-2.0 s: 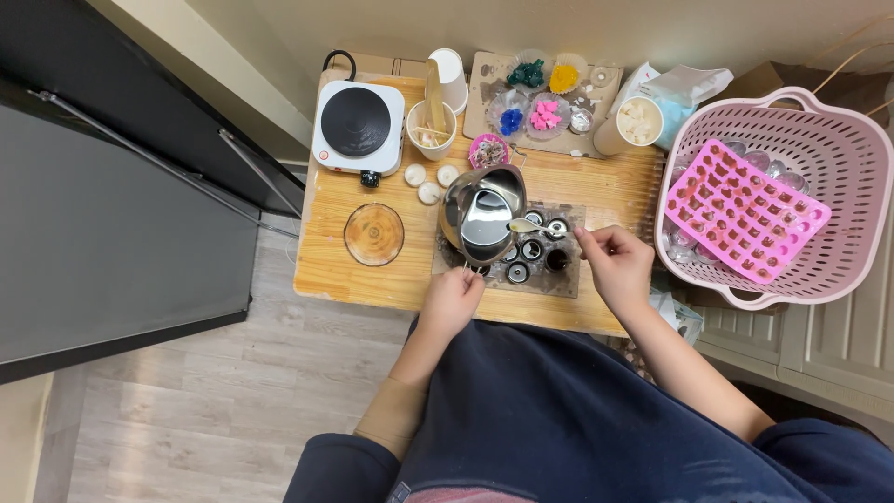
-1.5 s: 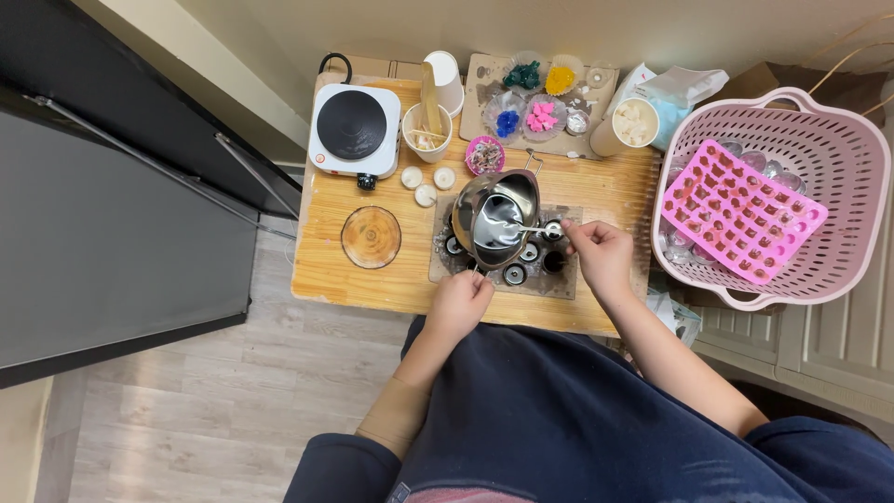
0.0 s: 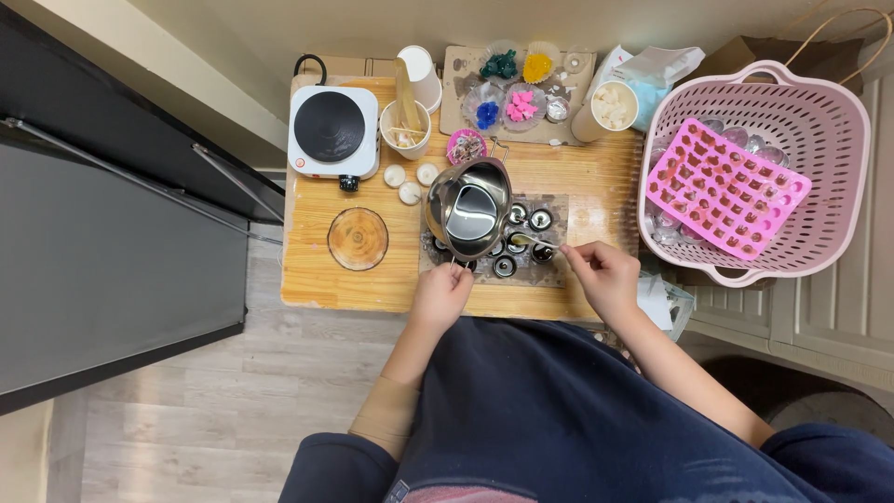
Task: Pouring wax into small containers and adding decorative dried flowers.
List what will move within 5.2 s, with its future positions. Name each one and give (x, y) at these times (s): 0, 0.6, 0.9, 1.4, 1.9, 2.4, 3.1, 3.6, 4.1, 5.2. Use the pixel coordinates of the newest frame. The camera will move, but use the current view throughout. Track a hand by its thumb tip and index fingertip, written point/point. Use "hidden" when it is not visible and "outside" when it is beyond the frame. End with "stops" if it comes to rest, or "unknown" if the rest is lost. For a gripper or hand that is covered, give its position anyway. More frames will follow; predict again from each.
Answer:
stainless steel melting pot: (468, 208) (474, 210) (488, 211) (508, 219) (512, 220) (507, 219) (483, 214) (472, 216) (454, 219) (441, 224)
small metal spoon: (539, 243) (548, 233) (540, 221) (538, 229) (537, 236) (549, 243) (567, 257) (562, 259) (525, 226) (475, 231)
left hand: (469, 271)/(464, 283) (472, 271)/(467, 283) (484, 273)/(478, 287) (499, 281)/(490, 294) (502, 283)/(491, 296) (497, 282)/(488, 294) (479, 276)/(475, 287) (469, 280)/(468, 288) (461, 281)/(458, 293) (455, 286)/(452, 300)
right hand: (567, 247)/(575, 254) (583, 243)/(592, 250) (575, 224)/(579, 237) (572, 224)/(575, 246) (572, 229)/(574, 251) (589, 239)/(589, 257) (601, 260)/(605, 272) (584, 269)/(595, 274) (555, 224)/(569, 230) (504, 213)/(516, 233)

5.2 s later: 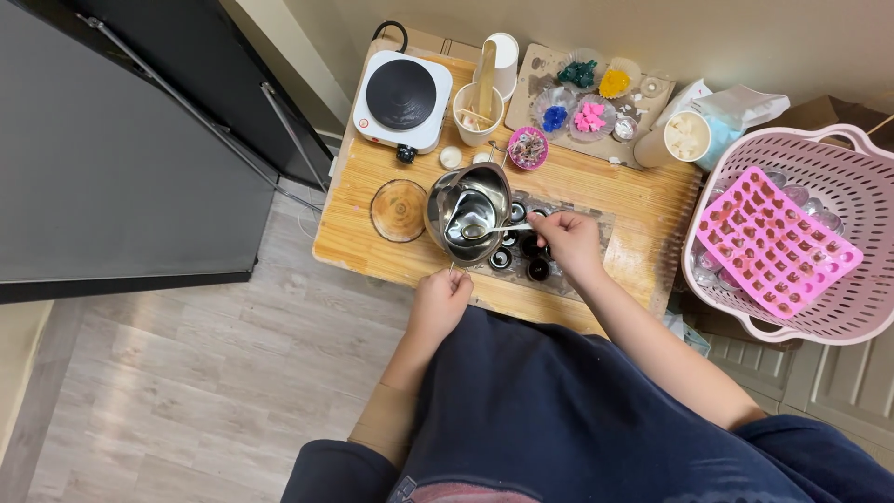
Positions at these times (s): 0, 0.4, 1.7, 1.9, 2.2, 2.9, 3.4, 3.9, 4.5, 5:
stainless steel melting pot: (468, 214) (460, 214) (455, 209) (461, 213) (472, 214) (482, 217) (490, 220) (488, 215) (477, 212) (460, 208)
small metal spoon: (500, 228) (506, 231) (521, 256) (524, 243) (516, 224) (512, 231) (533, 240) (569, 276) (564, 276) (541, 231)
right hand: (532, 216)/(539, 237) (539, 219)/(548, 243) (545, 265)/(555, 268) (553, 249)/(567, 257) (546, 225)/(555, 236) (542, 221)/(551, 245) (570, 234)/(576, 255) (606, 275)/(607, 296) (584, 289)/(594, 292) (574, 237)/(584, 244)

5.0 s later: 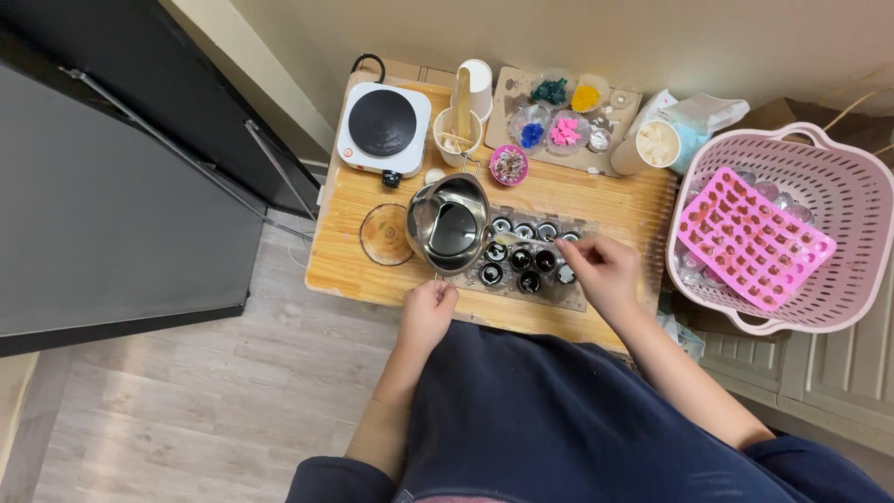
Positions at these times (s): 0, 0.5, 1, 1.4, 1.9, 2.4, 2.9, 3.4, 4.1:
stainless steel melting pot: (448, 224) (433, 220) (433, 218) (435, 217) (434, 218) (424, 220) (418, 218) (416, 217) (429, 217)
small metal spoon: (528, 240) (473, 216) (468, 221) (471, 224) (467, 219) (484, 215) (501, 222) (505, 228) (509, 213)
left hand: (453, 286)/(452, 294) (444, 282)/(442, 293) (443, 279)/(442, 291) (444, 278)/(443, 289) (443, 279)/(443, 290) (436, 279)/(436, 288) (431, 277)/(432, 287) (430, 277)/(432, 289) (440, 278)/(440, 288)
right hand: (560, 245)/(570, 250) (498, 209)/(512, 219) (493, 209)/(508, 223) (492, 210)/(505, 228) (497, 207)/(509, 227) (516, 206)/(526, 225) (528, 213)/(538, 231) (515, 233)/(528, 235) (539, 211)/(549, 222)

